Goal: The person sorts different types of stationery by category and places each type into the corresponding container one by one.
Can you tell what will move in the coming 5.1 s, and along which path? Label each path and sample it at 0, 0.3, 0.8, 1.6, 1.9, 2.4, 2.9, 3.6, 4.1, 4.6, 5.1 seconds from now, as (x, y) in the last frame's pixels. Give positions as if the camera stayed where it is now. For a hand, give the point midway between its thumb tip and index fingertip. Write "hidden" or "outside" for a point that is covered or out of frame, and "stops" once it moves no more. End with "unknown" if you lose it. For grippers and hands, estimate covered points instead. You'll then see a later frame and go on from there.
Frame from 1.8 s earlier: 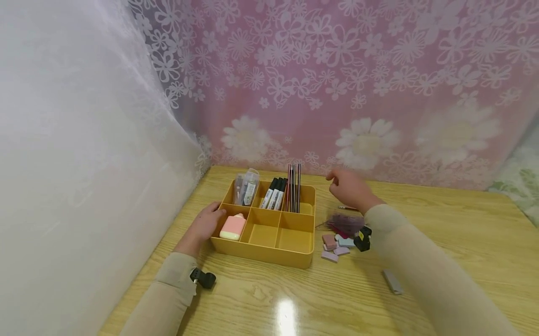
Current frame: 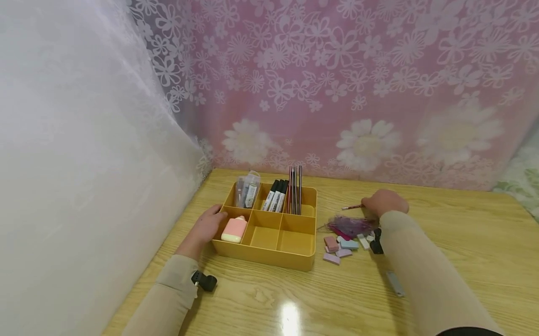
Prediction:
red pencil: (360, 205) (363, 208) (372, 200) (365, 182) (351, 180) (320, 180) (308, 184) (309, 182) (307, 182) (314, 180) (312, 182)
right hand: (372, 208) (370, 207) (375, 209) (369, 190) (356, 181) (327, 181) (317, 188) (316, 175) stops

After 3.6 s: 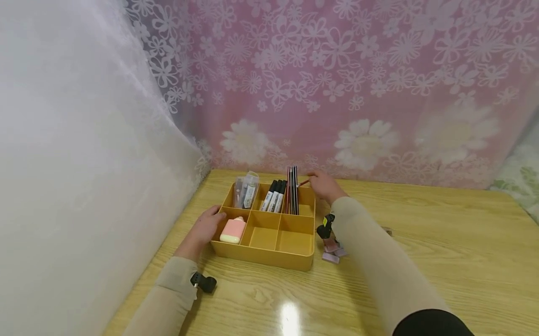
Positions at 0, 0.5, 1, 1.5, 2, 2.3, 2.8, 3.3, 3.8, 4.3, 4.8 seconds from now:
red pencil: (307, 182) (305, 182) (312, 180) (310, 182) (300, 190) (300, 190) (300, 190) (300, 190) (300, 190) hidden hidden
right hand: (314, 175) (312, 175) (313, 170) (312, 171) (310, 176) (315, 178) (339, 194) (363, 218) (360, 224) (359, 230) (360, 230)

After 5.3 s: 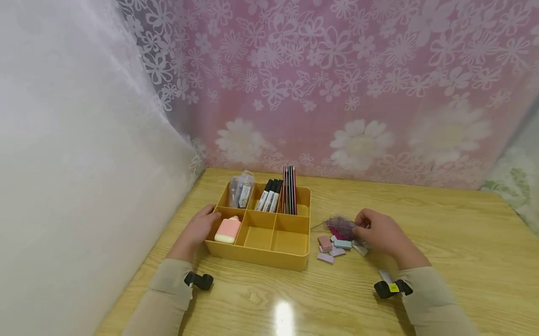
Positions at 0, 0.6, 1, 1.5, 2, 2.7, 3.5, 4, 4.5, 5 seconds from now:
clear plastic protractor: (346, 225) (336, 218) (308, 217) (291, 240) (286, 241) stops
clear pinkish protractor: hidden hidden hidden (351, 229) (351, 229) (351, 229) (341, 223) (340, 218) (334, 210) (308, 217)
right hand: (359, 227) (340, 205) (314, 204) (302, 219) (323, 210) (346, 217) (346, 221) (351, 215) (340, 201) (321, 210)

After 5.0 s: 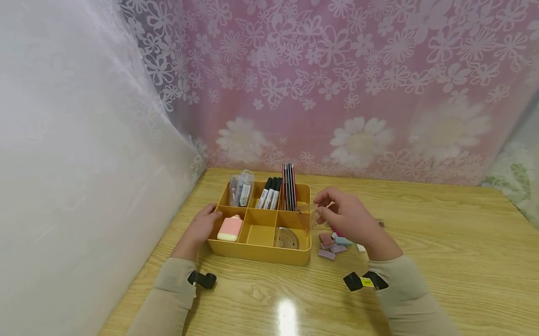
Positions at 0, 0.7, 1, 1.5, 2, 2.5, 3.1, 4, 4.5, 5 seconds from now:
clear pinkish protractor: (308, 215) (293, 239) stops
transparent protractor: (339, 221) (339, 221) (339, 221) (339, 221) (338, 219) (338, 219) (337, 217) (336, 210) (317, 207) (298, 215)
right hand: (321, 207) (320, 209) (333, 206) (347, 211) (346, 223) (346, 221) (347, 216) (347, 209) (327, 206) (309, 214)

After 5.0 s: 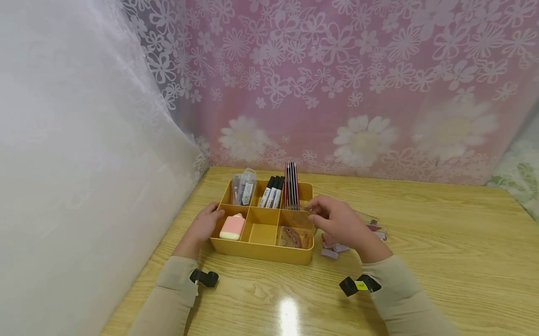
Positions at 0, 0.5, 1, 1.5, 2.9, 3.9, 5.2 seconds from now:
transparent protractor: (301, 214) (294, 234) stops
clear set square: (347, 220) (347, 220) (347, 220) hidden (341, 222) (341, 212) (297, 216)
right hand: (311, 213) (302, 224) (299, 229) (312, 210) (353, 226) (354, 215) (303, 215)

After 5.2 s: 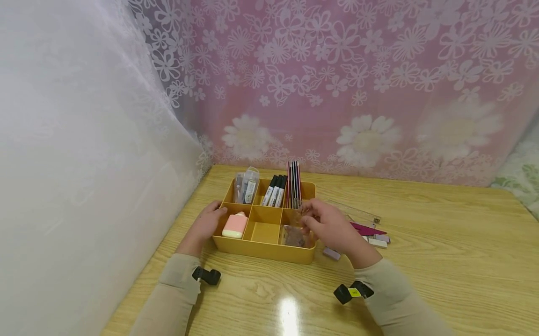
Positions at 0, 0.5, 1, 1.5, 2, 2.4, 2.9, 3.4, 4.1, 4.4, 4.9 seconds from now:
clear set square: (300, 215) (292, 222) stops
magenta set square: (365, 230) (365, 230) (365, 230) (365, 230) (347, 225) (347, 224) (348, 225) (346, 207) (333, 196) (317, 206) (300, 227)
right hand: (306, 214) (304, 208) (315, 205) (354, 201) (355, 224) (354, 229) (356, 231) (356, 212) (335, 195) (320, 204) (315, 212)

